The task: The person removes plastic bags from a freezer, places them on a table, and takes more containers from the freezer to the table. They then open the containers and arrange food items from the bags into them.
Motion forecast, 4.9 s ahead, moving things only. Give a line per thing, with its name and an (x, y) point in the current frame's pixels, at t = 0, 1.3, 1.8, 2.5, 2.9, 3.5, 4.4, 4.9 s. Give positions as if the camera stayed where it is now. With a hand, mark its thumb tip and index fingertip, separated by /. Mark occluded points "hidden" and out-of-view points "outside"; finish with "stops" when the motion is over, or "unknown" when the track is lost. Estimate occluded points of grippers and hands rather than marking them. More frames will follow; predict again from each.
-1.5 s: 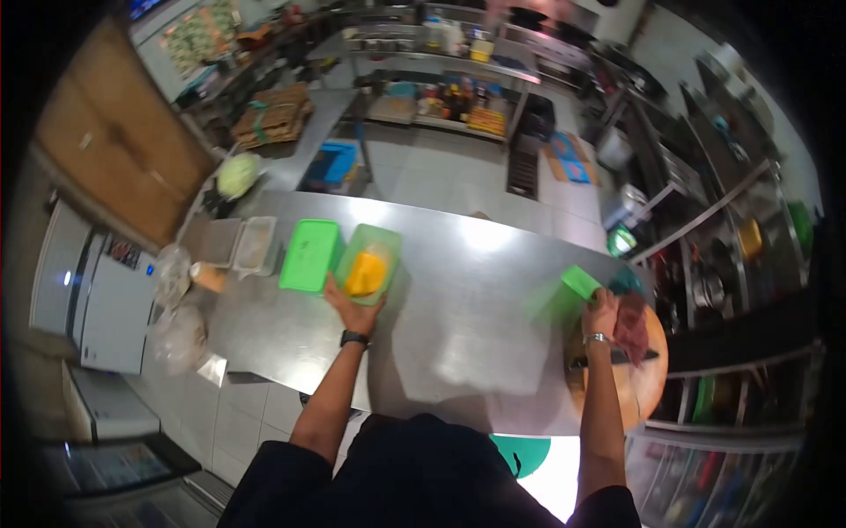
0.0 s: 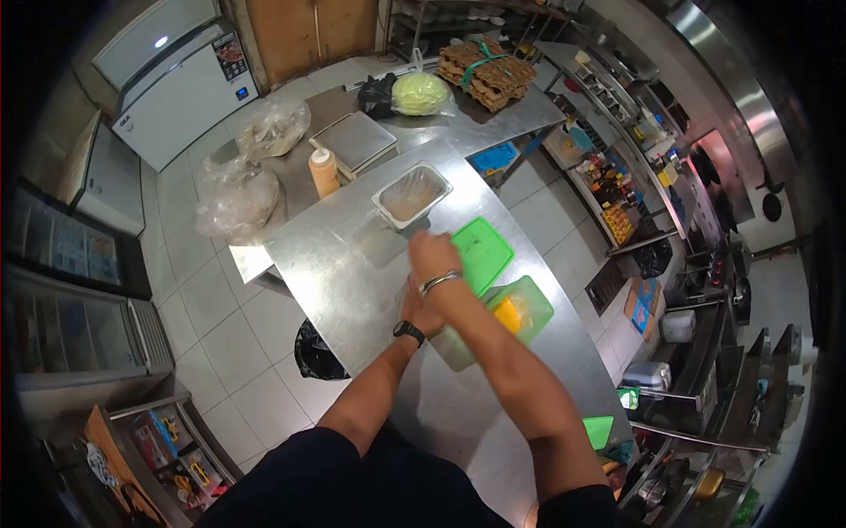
green container with yellow slices: (513, 314) (513, 314) (513, 314) (501, 267) (496, 240) (482, 248) (482, 248) hidden
green plastic lid: (478, 255) (583, 410) (579, 435) (579, 435) (579, 435) (579, 435) hidden hidden
green container with brown food pieces: (467, 277) (479, 273) (475, 228) (461, 209) (461, 209) (461, 209) (461, 209) hidden
small clear tub with brownish contents: (411, 195) (411, 195) (411, 195) (428, 183) (422, 165) (421, 167) (421, 167) hidden
left hand: (461, 297)/(445, 265) (481, 341)/(480, 328) (474, 291)/(474, 277) (410, 195)/(397, 183) (408, 192)/(387, 169) (265, 493)/(266, 495) (111, 356)/(112, 355) (41, 184)/(41, 182)
right hand: (419, 243)/(423, 242) (560, 395)/(580, 395) (550, 409)/(575, 413) (494, 292)/(516, 275) (491, 265)/(505, 256) (397, 478)/(400, 467) (209, 315)/(212, 304) (165, 207)/(167, 198)

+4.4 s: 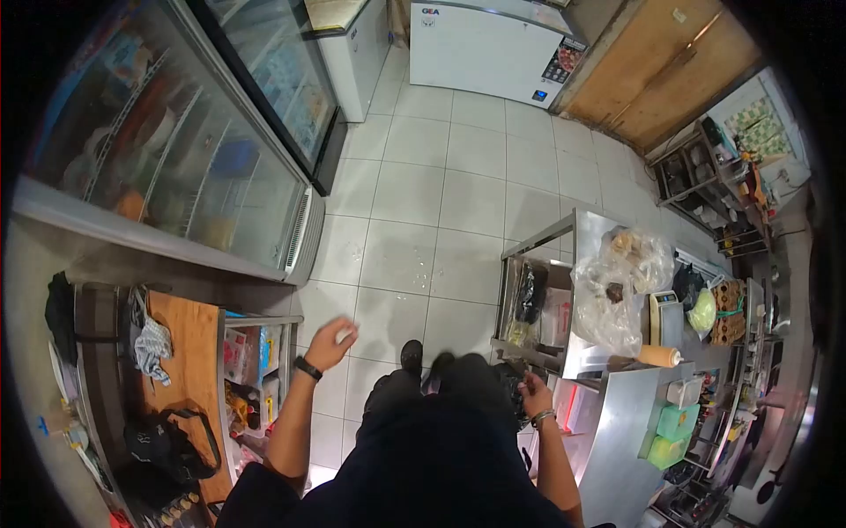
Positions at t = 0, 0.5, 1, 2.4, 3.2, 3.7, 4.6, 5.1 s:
light blue lid: hidden hidden hidden (439, 16) (439, 16) (447, 7) outside outside
clear container of pink meat: hidden hidden hidden (440, 20) (440, 20) (448, 9) outside outside
left hand: (356, 332)/(352, 328) (520, 19)/(516, 15) (533, 68)/(530, 64) outside outside outside outside outside
right hand: (521, 382)/(526, 370) (535, 224)/(537, 212) (551, 96)/(550, 90) (487, 7)/(487, 7) (445, 30)/(447, 33) (454, 6)/(456, 10) outside (445, 19)/(449, 19)

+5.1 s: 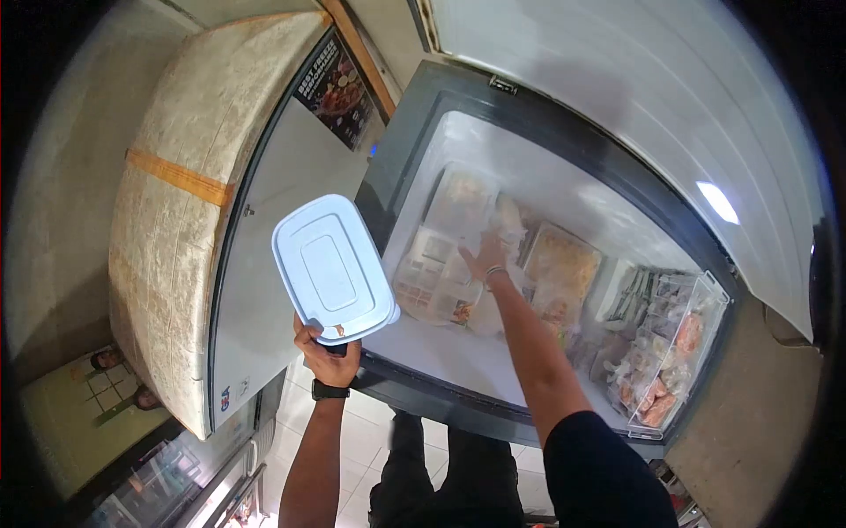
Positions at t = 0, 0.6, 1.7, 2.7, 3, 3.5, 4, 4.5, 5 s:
light blue lid: (332, 269) (330, 270) (330, 271) (330, 271) (331, 270) (332, 269) (333, 269) (338, 278) (344, 287)
translucent container of pale food pieces: (463, 203) (463, 203) (463, 203) (459, 206) (470, 209) (521, 244) (581, 303) outside outside
translucent white lid with writing: (463, 199) (463, 199) (463, 199) (459, 203) (469, 204) (523, 237) (591, 300) outside outside
left hand: (352, 326)/(318, 326) (348, 326)/(319, 328) (355, 327)/(315, 328) (354, 330)/(316, 330) (356, 329)/(317, 327) (355, 328)/(317, 328) (354, 325)/(318, 325) (330, 315)/(301, 282) (338, 280)/(362, 270)
right hand: (465, 243)/(482, 230) (467, 259)/(475, 250) (461, 227)/(482, 223) (477, 229)/(481, 225) (491, 235)/(494, 233) (530, 268)/(519, 258) (554, 344)/(554, 331) outside/(586, 524) outside

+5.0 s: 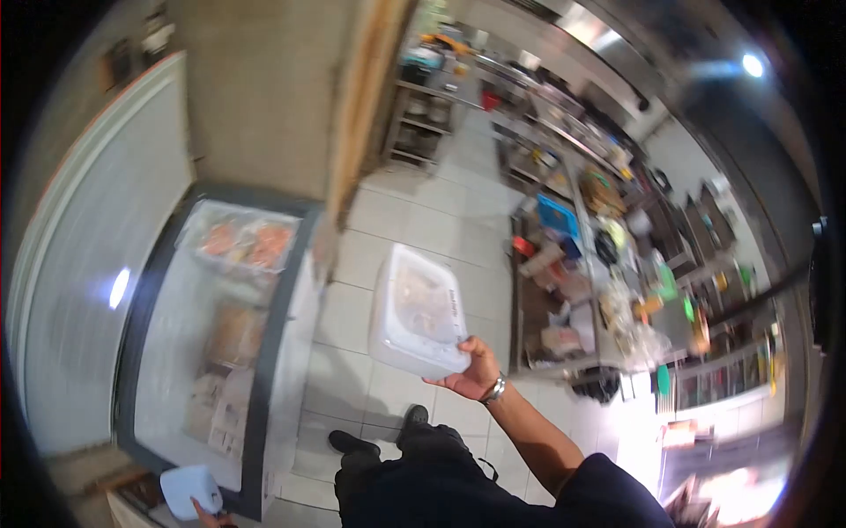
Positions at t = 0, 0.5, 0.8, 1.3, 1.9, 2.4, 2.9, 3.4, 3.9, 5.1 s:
light blue lid: (190, 491) (320, 468) (416, 434) (621, 367) (668, 366) (684, 375) (682, 351) (666, 312) (671, 311) (689, 308)
clear container of pink meat: (193, 492) (323, 470) (417, 436) (622, 374) (669, 373) (684, 378) (682, 352) (666, 314) stops
translucent container of pale food pieces: (416, 317) (584, 421) (630, 461) (633, 483) (650, 473) (683, 425) (690, 356) (676, 321) stops
translucent white lid with writing: (426, 309) (590, 418) (634, 460) (638, 485) (654, 476) (685, 425) (691, 356) (676, 320) stops
left hand: (189, 494)/(196, 484) (285, 461)/(285, 452) (394, 431)/(395, 420) (607, 362)/(598, 364) (660, 359)/(652, 367) (675, 371)/(670, 373) (676, 346)/(670, 348) (659, 307)/(653, 312) (662, 332)/(661, 318) (669, 326)/(661, 316)
right hand: (464, 342)/(430, 331) (593, 440)/(578, 431) (631, 471)/(618, 466) (637, 493)/(628, 488) (655, 480)/(646, 478) (684, 431)/(678, 430) (694, 368)/(689, 367) (684, 327)/(678, 326) (674, 325)/(675, 312) (694, 306)/(691, 303)

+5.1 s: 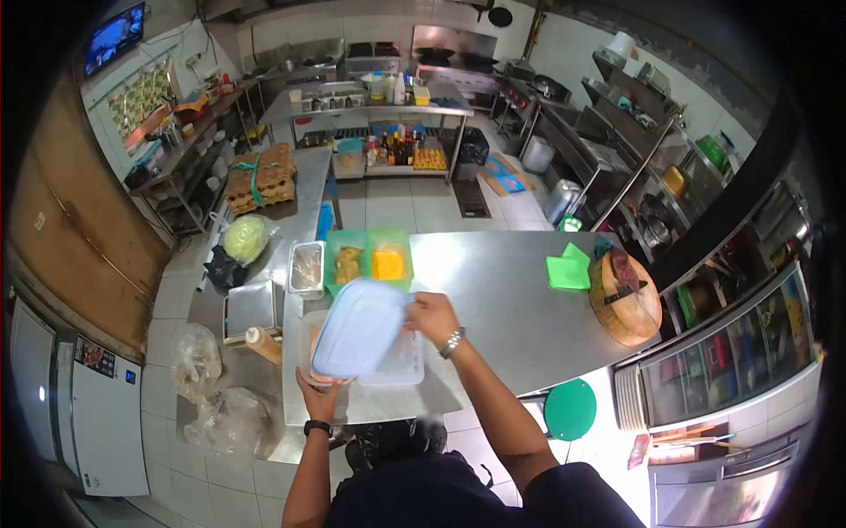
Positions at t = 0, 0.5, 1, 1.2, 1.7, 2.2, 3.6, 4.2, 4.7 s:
light blue lid: (360, 329) (545, 280) (563, 269) stops
translucent white lid with writing: (397, 354) (397, 354) (397, 354) (397, 354) (384, 335) (395, 337) (566, 285) stops
left hand: (342, 379)/(297, 364) (351, 393)/(310, 388) (371, 394)/(361, 384) (364, 388)/(359, 377) (366, 384)/(372, 377) (381, 385)/(374, 376) (381, 379)/(373, 371) (371, 406)/(353, 376) outside
right hand: (405, 310)/(400, 302) (563, 295)/(559, 293) (444, 337)/(449, 313) (366, 390)/(370, 357) (350, 377)/(352, 354) (348, 369)/(352, 349) (475, 366)/(490, 345) (421, 370)/(430, 348) (330, 491)/(317, 481)

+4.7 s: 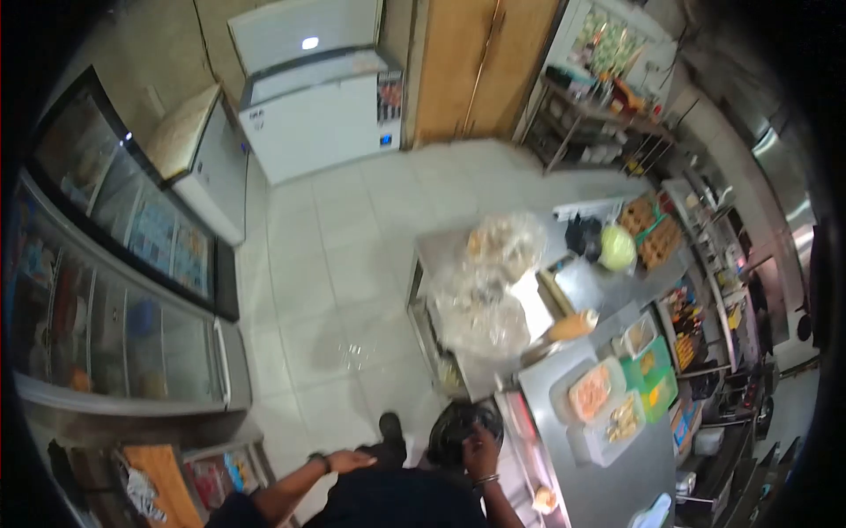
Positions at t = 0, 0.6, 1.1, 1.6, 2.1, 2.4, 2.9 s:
left hand: (372, 458)/(373, 458) (314, 417)/(321, 430) (279, 313)/(280, 315) (242, 258)/(246, 257) (213, 176)/(215, 176) (255, 173)/(258, 176) (245, 193)/(249, 194)
right hand: (469, 438)/(475, 423) (396, 325)/(394, 311) (382, 216)/(382, 207) (389, 222)/(397, 220) (284, 289)/(295, 296) (285, 279)/(294, 287) (222, 321)/(229, 332)

